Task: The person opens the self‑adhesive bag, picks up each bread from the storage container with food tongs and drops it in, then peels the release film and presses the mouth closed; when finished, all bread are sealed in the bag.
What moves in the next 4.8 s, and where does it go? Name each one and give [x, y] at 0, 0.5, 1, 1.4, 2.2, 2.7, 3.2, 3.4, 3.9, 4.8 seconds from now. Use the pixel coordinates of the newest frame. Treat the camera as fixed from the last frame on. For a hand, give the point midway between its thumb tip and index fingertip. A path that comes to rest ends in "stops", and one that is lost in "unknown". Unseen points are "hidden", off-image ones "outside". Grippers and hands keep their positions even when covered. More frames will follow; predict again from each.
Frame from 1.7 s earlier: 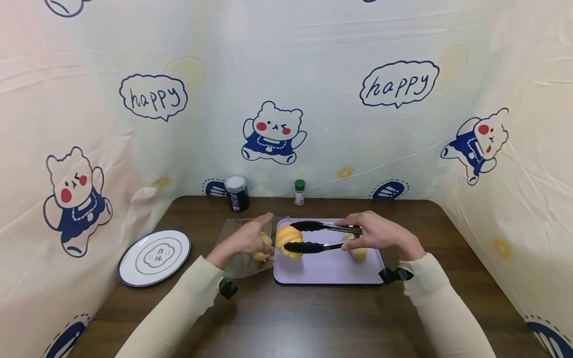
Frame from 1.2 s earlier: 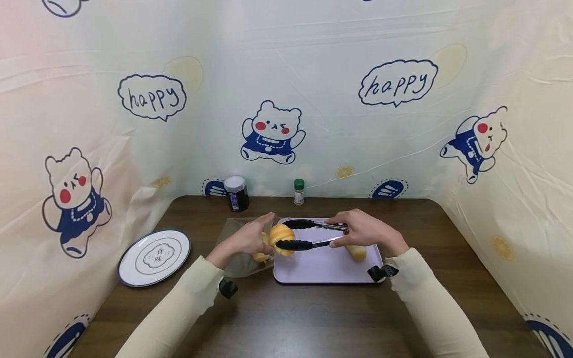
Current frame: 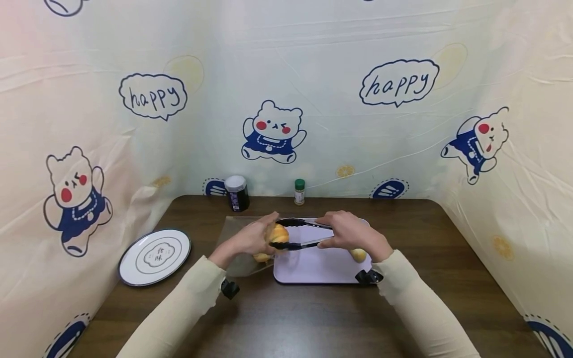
black-tipped metal tongs: [308, 234] [307, 235] [310, 240] [304, 236] [310, 235] [341, 232] [374, 241] [380, 244] [380, 245] [390, 258]
long pale striped bread: [357, 252] [357, 252] [357, 252] [357, 252] [357, 252] [357, 252] [357, 252] [357, 252] [352, 240] [353, 241]
right hand: [308, 236] [306, 237] [310, 241] [302, 238] [312, 237] [342, 234] [373, 245] [380, 248] [380, 250] [391, 262]

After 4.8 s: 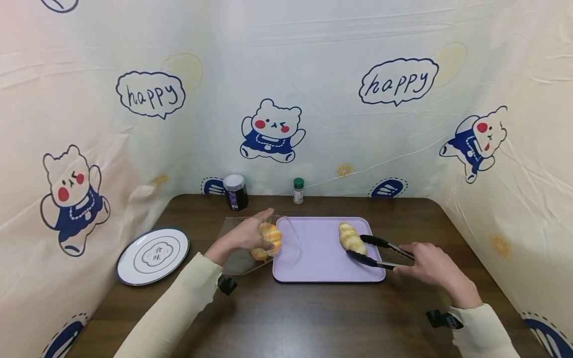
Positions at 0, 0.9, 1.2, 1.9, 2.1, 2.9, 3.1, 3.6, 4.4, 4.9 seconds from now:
black-tipped metal tongs: [389, 257] [368, 250] [360, 251] [337, 241] [333, 241] [328, 234] [324, 233] [322, 232] [328, 238] [322, 238]
long pale striped bread: [353, 241] [326, 237] [313, 240] [292, 236] [290, 237] [288, 230] [285, 230] [284, 228] stops
right hand: [390, 261] [372, 253] [364, 253] [340, 242] [337, 241] [331, 235] [329, 235] [326, 234] [330, 240] [324, 240]

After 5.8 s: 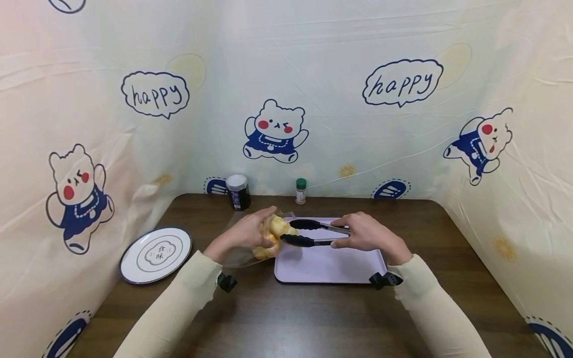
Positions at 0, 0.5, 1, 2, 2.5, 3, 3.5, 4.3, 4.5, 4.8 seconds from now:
black-tipped metal tongs: [321, 235] [340, 226] [379, 216] [403, 235] [403, 236] [407, 242] stops
orange striped croissant: [272, 242] [271, 240] [271, 239] [270, 239] [270, 239] [273, 233] [277, 231] stops
long pale striped bread: [282, 229] [285, 230] [285, 230] [283, 227] [282, 224] [283, 213] stops
golden bread roll: [261, 252] [261, 251] [260, 251] [260, 249] [260, 247] [261, 240] [266, 236] stops
clear self-adhesive plastic bag: [254, 244] [255, 244] [255, 244] [255, 244] [254, 243] [257, 237] [259, 235] stops
left hand: [266, 227] [265, 225] [265, 224] [265, 223] [262, 219] [263, 208] [266, 202] stops
right hand: [324, 237] [343, 229] [378, 221] [401, 247] [401, 245] [377, 221] [339, 219] [294, 224] [289, 222] [286, 224]

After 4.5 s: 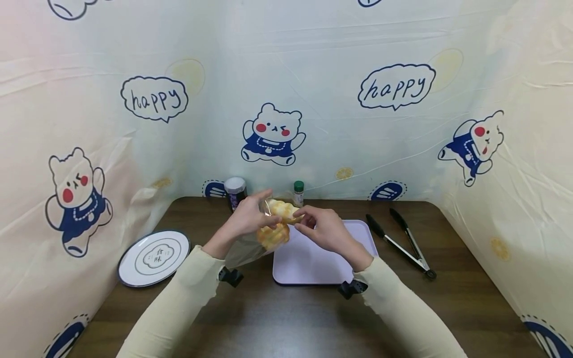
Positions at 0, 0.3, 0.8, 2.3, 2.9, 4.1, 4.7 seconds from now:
orange striped croissant: [278, 233] [278, 234] [282, 231] [283, 234] [286, 227] [296, 225] [296, 225]
golden bread roll: [266, 238] [265, 239] [273, 238] [282, 246] [285, 237] hidden hidden
clear self-adhesive plastic bag: [261, 236] [261, 236] [268, 235] [275, 240] [279, 234] [291, 219] [290, 215]
left hand: [268, 205] [268, 205] [264, 200] [265, 202] [251, 193] [256, 186] [266, 196]
right hand: [287, 223] [284, 225] [289, 220] [287, 215] [304, 201] [317, 187] [318, 186]

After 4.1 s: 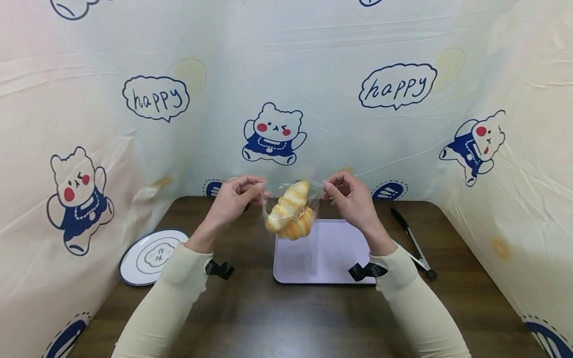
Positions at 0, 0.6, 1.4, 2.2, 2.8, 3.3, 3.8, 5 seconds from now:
orange striped croissant: [296, 225] [296, 225] [279, 212] [279, 210] [277, 215] [279, 217] [284, 219] [291, 219]
long pale striped bread: [288, 206] [290, 205] [279, 184] [277, 182] [281, 188] [283, 189] [286, 192] [290, 194]
golden bread roll: hidden hidden [268, 220] [270, 220] [266, 223] [268, 224] [273, 226] [281, 226]
clear self-adhesive plastic bag: [292, 219] [291, 215] [276, 202] [274, 196] [274, 202] [276, 202] [281, 202] [287, 202]
left hand: [257, 185] [267, 196] [255, 171] [251, 168] [256, 171] [260, 173] stops
right hand: [317, 186] [319, 185] [284, 243] [286, 242] [291, 192] [296, 185] [307, 184] [315, 179]

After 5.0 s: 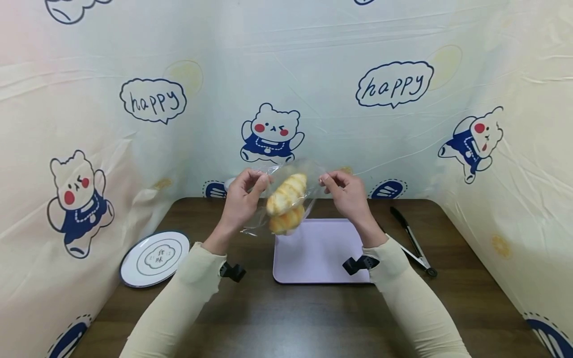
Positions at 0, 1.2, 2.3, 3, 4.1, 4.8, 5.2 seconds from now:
orange striped croissant: [288, 219] [290, 225] [282, 236] [276, 240] [273, 238] [264, 231] [256, 230]
long pale striped bread: [286, 194] [292, 199] [290, 216] [292, 219] [288, 215] [274, 213] [265, 212]
golden bread roll: [278, 226] [284, 232] [270, 240] [268, 248] [265, 249] [252, 234] [244, 232]
clear self-adhesive plastic bag: [284, 202] [283, 212] [278, 221] [280, 225] [276, 226] [270, 215] [264, 214]
thin release film strip: hidden hidden hidden hidden hidden [316, 172] [337, 176]
left hand: [259, 177] [260, 172] [270, 179] [275, 185] [272, 182] [250, 175] [239, 171]
right hand: [312, 179] [304, 188] [279, 180] [273, 182] [285, 172] [331, 163] [357, 166]

